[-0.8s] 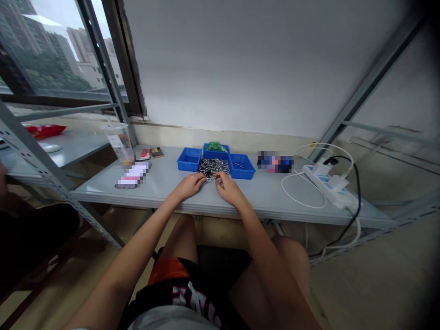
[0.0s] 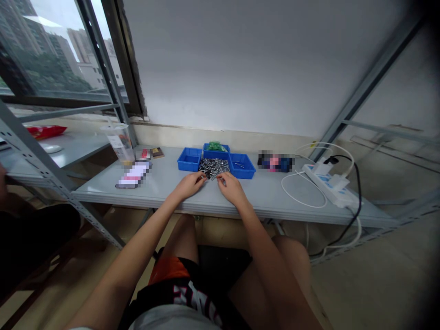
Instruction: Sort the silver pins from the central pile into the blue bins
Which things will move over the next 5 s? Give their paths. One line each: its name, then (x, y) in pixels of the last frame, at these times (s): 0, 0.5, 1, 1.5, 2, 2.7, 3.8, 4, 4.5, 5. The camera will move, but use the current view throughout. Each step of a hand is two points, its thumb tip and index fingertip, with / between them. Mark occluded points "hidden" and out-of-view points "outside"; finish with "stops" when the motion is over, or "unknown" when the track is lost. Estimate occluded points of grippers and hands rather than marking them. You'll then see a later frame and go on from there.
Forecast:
left hand: (206, 180)/(207, 179) (205, 180)/(207, 180) (204, 181)/(207, 182) (204, 181)/(207, 182) (204, 181)/(207, 182) (204, 180)/(206, 182) (199, 188)/(205, 182) (192, 190)/(202, 184) (181, 173)/(186, 176) (192, 198)/(198, 186)
right hand: (220, 180)/(216, 178) (228, 175)/(236, 162) (228, 178)/(236, 165) (225, 176)/(223, 169) (228, 176)/(230, 178) (219, 180)/(223, 182) (225, 174)/(235, 184) (222, 175)/(231, 183) (243, 175)/(239, 185) (223, 180)/(218, 170)

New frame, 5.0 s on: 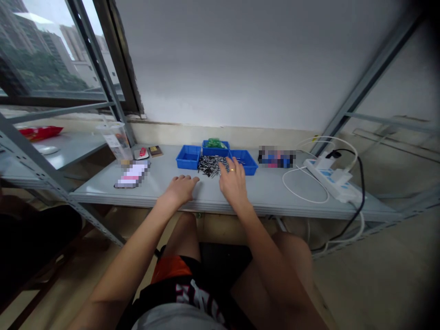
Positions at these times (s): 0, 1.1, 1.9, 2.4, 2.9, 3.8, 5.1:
left hand: (192, 196)/(198, 185) (209, 175)/(208, 175) (207, 174)/(207, 176) (208, 180)/(207, 182) (208, 181)/(207, 184) (209, 180)/(208, 181) (208, 179)/(209, 180)
right hand: (223, 178)/(218, 168) (236, 168)/(237, 170) (218, 178)/(217, 179) (215, 180)/(211, 173) (212, 182)/(208, 180) (213, 181)/(211, 181) (213, 181)/(212, 182)

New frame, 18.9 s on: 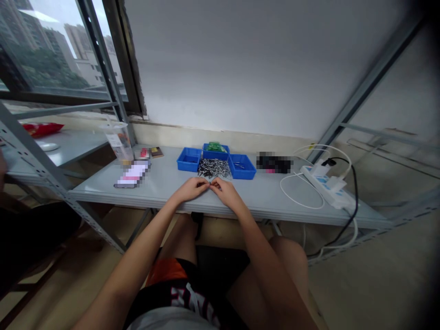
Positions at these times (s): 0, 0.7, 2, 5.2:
left hand: (210, 185)/(211, 189) (208, 186)/(209, 187) (206, 187)/(207, 187) (206, 174)/(207, 170)

